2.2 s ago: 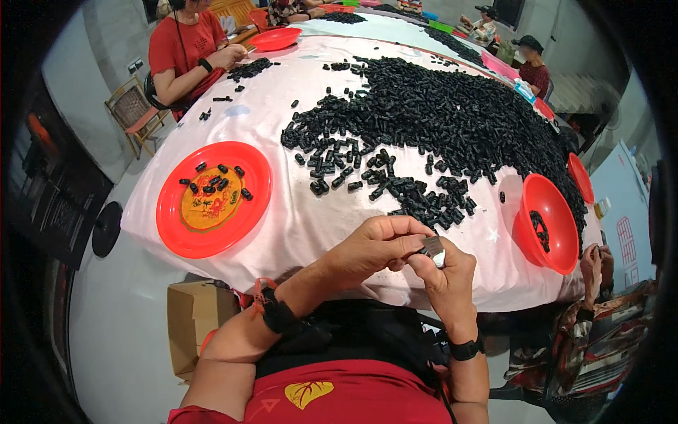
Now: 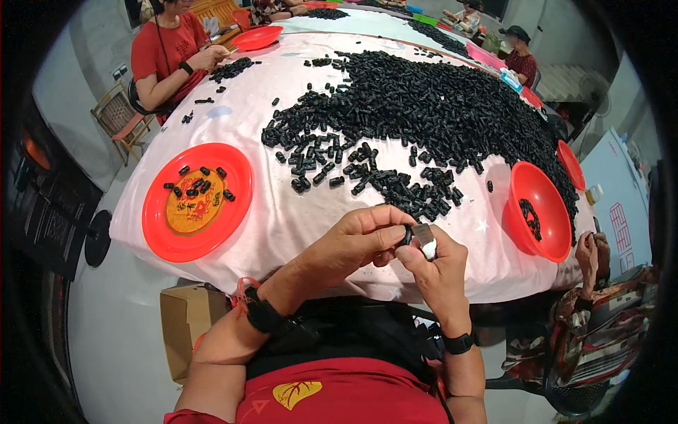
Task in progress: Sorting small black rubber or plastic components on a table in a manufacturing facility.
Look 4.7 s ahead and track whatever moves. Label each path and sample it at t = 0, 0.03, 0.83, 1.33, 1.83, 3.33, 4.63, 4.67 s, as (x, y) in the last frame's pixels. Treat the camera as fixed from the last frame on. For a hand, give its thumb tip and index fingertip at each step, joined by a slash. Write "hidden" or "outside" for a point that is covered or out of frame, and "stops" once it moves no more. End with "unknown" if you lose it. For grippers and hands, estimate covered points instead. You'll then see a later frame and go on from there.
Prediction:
small metal blade with white wrapped handle: (426, 240) (425, 240) (420, 242) (420, 242) (417, 244) (453, 240) (423, 244) (422, 244)
right hand: (399, 246)/(409, 241) (399, 246)/(409, 240) (392, 250)/(408, 242) (393, 250)/(403, 243) (394, 248)/(403, 242) (427, 226)/(422, 226) (388, 255)/(406, 251) (388, 255)/(405, 251)

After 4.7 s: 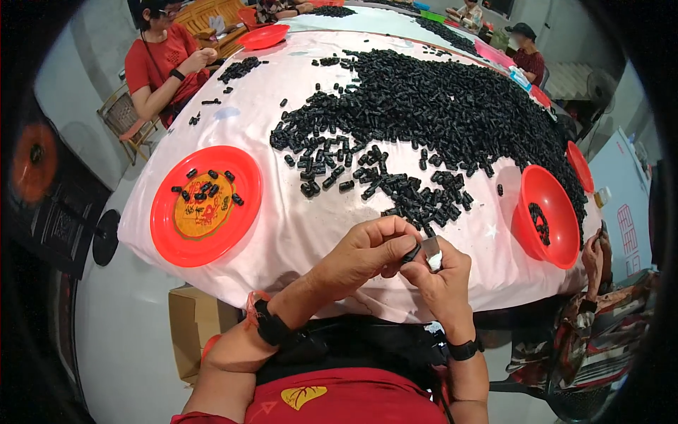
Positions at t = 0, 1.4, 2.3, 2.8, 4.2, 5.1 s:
small metal blade with white wrapped handle: (432, 252) (426, 252) (439, 252) (461, 250) (432, 248) (431, 249)
right hand: (398, 263)/(415, 258) (398, 261)/(411, 251) (409, 256)/(419, 249) (429, 244)/(428, 240) (402, 256)/(414, 248) (402, 259)/(413, 247)

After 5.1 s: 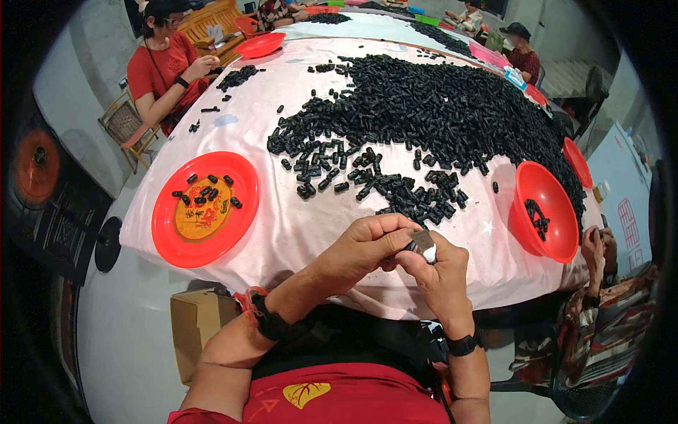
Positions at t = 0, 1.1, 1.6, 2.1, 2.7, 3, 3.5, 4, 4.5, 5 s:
small metal blade with white wrapped handle: (425, 245) (440, 239) (445, 235) (433, 236) (430, 249) (433, 249) (453, 245) stops
small black cylindrical component: (410, 246) hidden (231, 187) stops
small black cylindrical component: (363, 193) (363, 193) (362, 199) (360, 204) (404, 236) (403, 235) (413, 237) (412, 241) stops
left hand: (410, 236)/(422, 239) (216, 166)/(225, 161) (368, 190)/(364, 183) (361, 203)/(359, 194) (397, 233)/(405, 226) (397, 225)/(401, 229) (398, 236)/(407, 232) (402, 238)/(409, 236) (403, 233)/(410, 235) (402, 230)/(412, 237)
right hand: (396, 255)/(407, 244) (418, 236)/(421, 243) (425, 232)/(425, 235) (414, 236)/(416, 236) (399, 251)/(408, 246) (408, 250)/(410, 246) (418, 244)/(420, 230) stops

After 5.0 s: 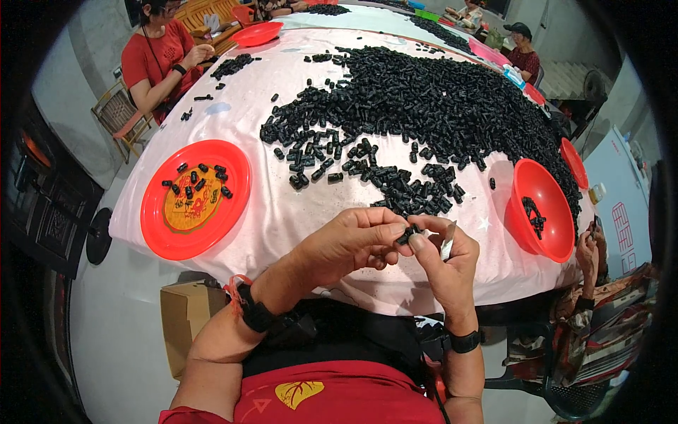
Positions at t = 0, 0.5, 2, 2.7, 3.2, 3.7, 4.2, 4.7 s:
small metal blade with white wrapped handle: (447, 242) (446, 243) (423, 241) (420, 243) (420, 242) (440, 248) (443, 246) (426, 239)
left hand: (399, 224)/(409, 231) (399, 230)/(406, 229) (401, 236)/(416, 226) (399, 237)/(414, 227) (399, 236)/(414, 226) (399, 231)/(409, 227) (398, 223)/(412, 216) (403, 224)/(417, 229)
right hand: (417, 236)/(415, 222) (412, 241)/(413, 222) (392, 250)/(412, 242) (391, 252)/(409, 245) (393, 250)/(409, 244) (407, 246)/(415, 230) (410, 239)/(417, 233) (393, 251)/(411, 241)

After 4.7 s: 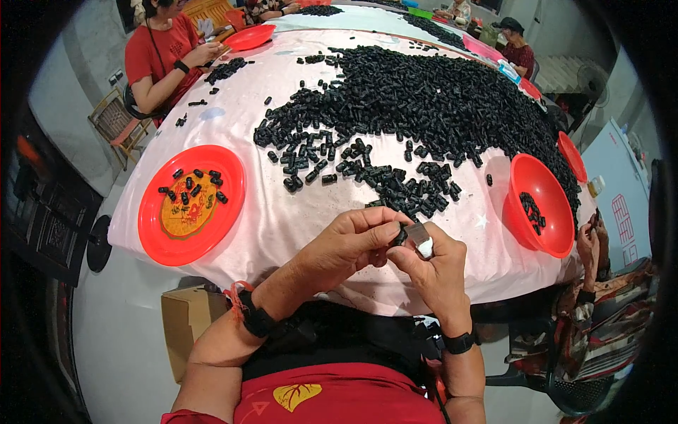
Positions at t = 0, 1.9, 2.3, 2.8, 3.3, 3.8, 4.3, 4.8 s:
small metal blade with white wrapped handle: (421, 238) (414, 242) (419, 241) (414, 243) (415, 243) (432, 244) (438, 245) (428, 240)
left hand: (396, 224)/(411, 228) (399, 237)/(412, 231) (399, 235)/(412, 229) (398, 237)/(411, 231) (395, 232)/(411, 229) (390, 225)/(405, 220) (394, 220)/(407, 221) (393, 226)/(409, 224)
right hand: (387, 251)/(405, 241) (386, 253)/(405, 245) (386, 255)/(404, 247) (384, 256)/(402, 246) (386, 253)/(402, 244) (400, 244)/(411, 234) (409, 239)/(414, 229) (403, 240)/(411, 237)

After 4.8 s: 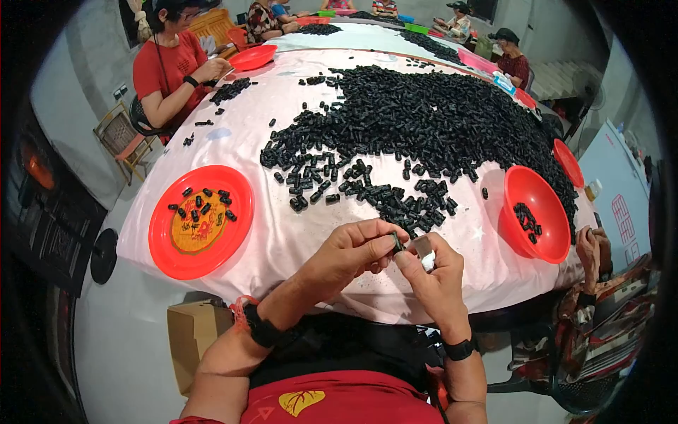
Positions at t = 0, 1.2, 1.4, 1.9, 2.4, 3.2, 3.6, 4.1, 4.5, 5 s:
small metal blade with white wrapped handle: (425, 252) (407, 256) (421, 257) (438, 247) (434, 248) (424, 252) (426, 252) (426, 249) (435, 250) (426, 248)
left hand: (391, 240)/(406, 238) (391, 249)/(406, 242) (388, 242)/(399, 237) (386, 304)/(388, 261) outside/(382, 411) outside outside (274, 408)/(278, 383) (363, 219)/(370, 197) (387, 247)/(396, 236)
right hand: (402, 254)/(408, 250) (382, 265)/(393, 247) (390, 256)/(402, 246) (407, 246)/(411, 241) (403, 248)/(408, 242) (395, 251)/(401, 245) (394, 253)/(400, 246) (398, 251)/(404, 245) (403, 247)/(408, 243) (394, 249)/(401, 244)

